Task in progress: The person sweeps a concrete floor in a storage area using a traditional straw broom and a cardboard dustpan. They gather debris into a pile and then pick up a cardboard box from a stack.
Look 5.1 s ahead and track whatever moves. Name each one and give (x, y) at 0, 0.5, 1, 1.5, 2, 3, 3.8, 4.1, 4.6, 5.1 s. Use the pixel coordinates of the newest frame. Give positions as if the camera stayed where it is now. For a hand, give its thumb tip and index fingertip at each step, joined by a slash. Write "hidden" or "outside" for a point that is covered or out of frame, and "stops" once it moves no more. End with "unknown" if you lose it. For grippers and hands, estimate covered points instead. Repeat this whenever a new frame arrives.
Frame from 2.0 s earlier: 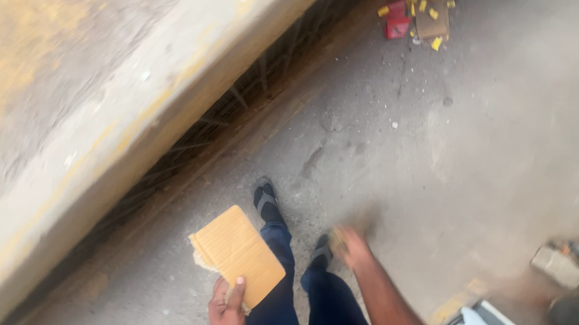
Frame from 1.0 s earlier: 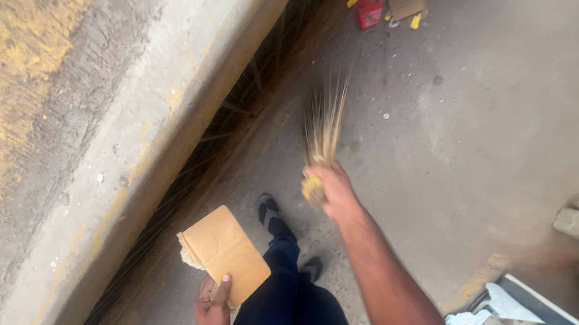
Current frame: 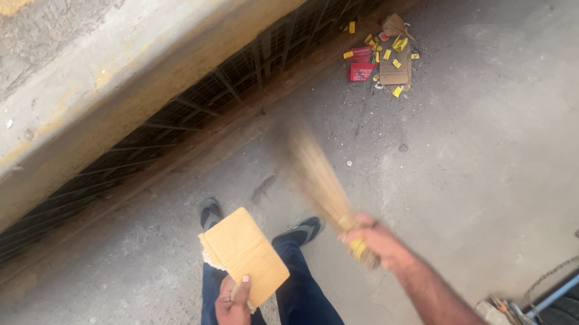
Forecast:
straw hand broom: (321, 188) (394, 179) (356, 182) (368, 219) (322, 122) (391, 209) (447, 215) (451, 223) (466, 197) (466, 164)
torn tan cardboard dustpan: (245, 256) (250, 241) (245, 215) (216, 190) (210, 188) (242, 185) (334, 195) (326, 197) (402, 175) (436, 142)
left hand: (246, 278)/(245, 271) (250, 263)/(249, 254) (241, 235)/(243, 228) (205, 209)/(209, 206) (200, 206)/(202, 204) (231, 203)/(232, 197) (331, 214)/(326, 205) (326, 216)/(320, 206) (402, 194)/(393, 184) (437, 157)/(427, 154)
right hand: (346, 235)/(344, 215) (408, 241)/(415, 216) (330, 195)/(333, 195) (335, 252)/(342, 246) (287, 143)/(292, 143) (347, 249)/(367, 249) (410, 255)/(431, 250) (419, 231)/(416, 233) (439, 246)/(449, 237) (436, 192)/(437, 193)

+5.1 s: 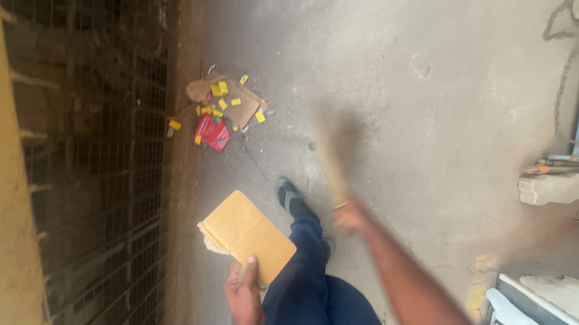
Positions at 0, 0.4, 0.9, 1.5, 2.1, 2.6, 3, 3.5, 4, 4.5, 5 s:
straw hand broom: (335, 161) (413, 148) (288, 142) (297, 124) (423, 41) (318, 63) outside outside outside (287, 17) (273, 46)
torn tan cardboard dustpan: (247, 237) (249, 209) (243, 197) (232, 201) (280, 179) (292, 129) (277, 101) (250, 67) (249, 93) (253, 95) (251, 98)
pile of cardboard scraps and red and yellow wrappers: (224, 108) (224, 108) (224, 108) (224, 108) (224, 108) (224, 108) (224, 108) (224, 108) (224, 108) (207, 90) (204, 78)
left hand: (251, 258)/(252, 250) (251, 229)/(254, 222) (246, 216)/(248, 211) (239, 219)/(239, 214) (291, 193)/(289, 189) (306, 143)/(301, 140) (287, 112)/(286, 113) (260, 74)/(262, 79) (258, 97)/(259, 102) (263, 101)/(263, 105) (263, 104)/(263, 108)
right hand: (331, 213)/(334, 208) (415, 217)/(429, 195) (313, 202)/(315, 184) (314, 174)/(321, 159) (433, 98)/(442, 78) (372, 112)/(365, 94) (431, 25)/(435, 24) (387, 42)/(387, 18) outside (369, 17)/outside (335, 82)/(318, 61)

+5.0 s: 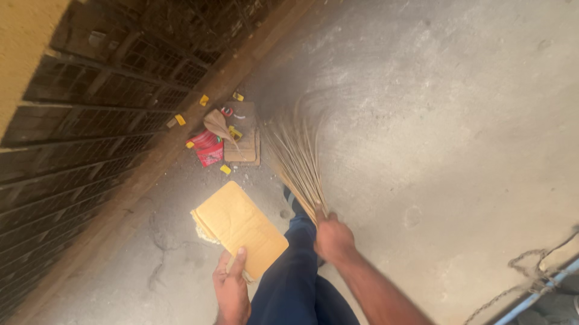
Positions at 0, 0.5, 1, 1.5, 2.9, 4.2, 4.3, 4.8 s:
straw hand broom: (300, 162) (346, 85) (335, 158) (293, 180) (428, 168) outside outside (539, 148)
torn tan cardboard dustpan: (240, 228) (242, 224) (240, 231) (244, 236) (288, 196) outside (574, 132) outside
pile of cardboard scraps and red and yellow wrappers: (225, 135) (225, 129) (218, 142) (223, 155) (227, 136) stops
left hand: (242, 251)/(243, 241) (243, 246)/(244, 236) (240, 253)/(243, 243) (245, 260)/(246, 247) (292, 219)/(287, 208) outside/(569, 157) outside/(561, 148) outside
right hand: (322, 240)/(324, 207) (351, 143)/(360, 131) (391, 227)/(390, 193) (316, 257)/(324, 233) (408, 208)/(405, 207) outside outside (555, 183)/(545, 165)

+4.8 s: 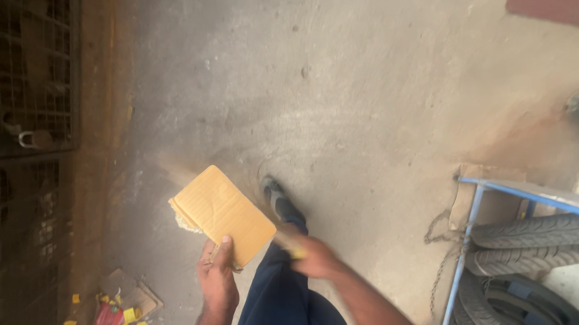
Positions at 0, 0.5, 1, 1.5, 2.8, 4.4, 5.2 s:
straw hand broom: (279, 237) (332, 140) (391, 128) (255, 170) (518, 40) outside outside
torn tan cardboard dustpan: (223, 216) (220, 195) (207, 175) (227, 188) (313, 103) outside outside
left hand: (225, 239)/(228, 227) (222, 216)/(226, 210) (208, 197)/(214, 188) (236, 207)/(235, 201) (323, 116)/(316, 116) outside outside
right hand: (298, 266)/(294, 244) (340, 194)/(341, 189) (399, 200)/(405, 187) (303, 202)/(286, 186) (490, 83)/(494, 82) outside outside

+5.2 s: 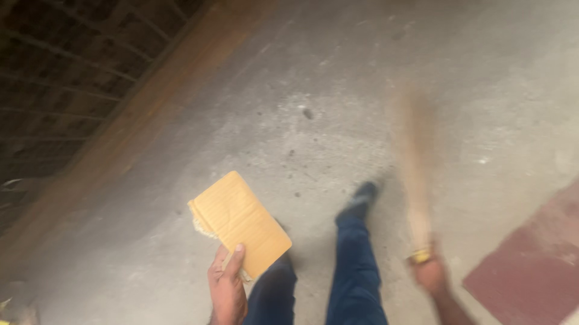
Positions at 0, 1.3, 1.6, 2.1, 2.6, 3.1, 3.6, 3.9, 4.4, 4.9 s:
straw hand broom: (416, 181) (275, 163) (334, 142) (324, 185) (529, 200) (355, 275) (519, 154) (403, 204) outside (564, 63)
torn tan cardboard dustpan: (240, 224) (311, 225) (300, 228) (331, 281) outside outside (420, 295) (504, 234) (533, 194) outside
left hand: (239, 246)/(240, 232) (321, 243)/(314, 233) (316, 248)/(305, 240) (345, 300)/(338, 286) outside outside (442, 319)/(421, 299) (530, 256)/(497, 240) (557, 210)/(523, 197) outside/(572, 119)
right hand: (400, 252)/(421, 229) (326, 187)/(312, 172) (389, 195)/(387, 179) (366, 230)/(356, 219) (525, 261)/(524, 245) (437, 285)/(405, 253) (518, 196)/(510, 186) (498, 220)/(465, 195) (566, 140)/(557, 137) outside

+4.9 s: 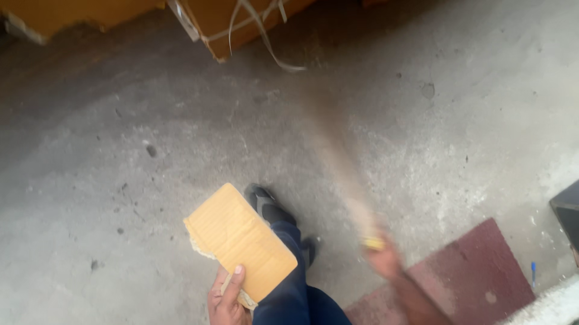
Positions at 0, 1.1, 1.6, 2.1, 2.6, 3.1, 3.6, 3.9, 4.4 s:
straw hand broom: (344, 176) (464, 207) (287, 168) (538, 213) (326, 100) (307, 82) (370, 142) (440, 170) (94, 232)
torn tan cardboard dustpan: (241, 241) (229, 216) (335, 226) (355, 209) (320, 181) (312, 211) (298, 273) (271, 302) outside
left hand: (241, 267)/(241, 246) (228, 240)/(225, 225) (336, 254)/(328, 235) (355, 229)/(345, 216) (324, 200)/(310, 190) (320, 227)/(306, 214) (312, 298)/(303, 286) (288, 321)/(281, 313) outside
right hand: (350, 240)/(355, 225) (440, 223)/(436, 224) (375, 269)/(367, 227) (512, 220)/(505, 222) (383, 142)/(369, 116) (326, 130)/(327, 113) (407, 199)/(409, 171) (410, 196)/(412, 193) (159, 240)/(144, 213)

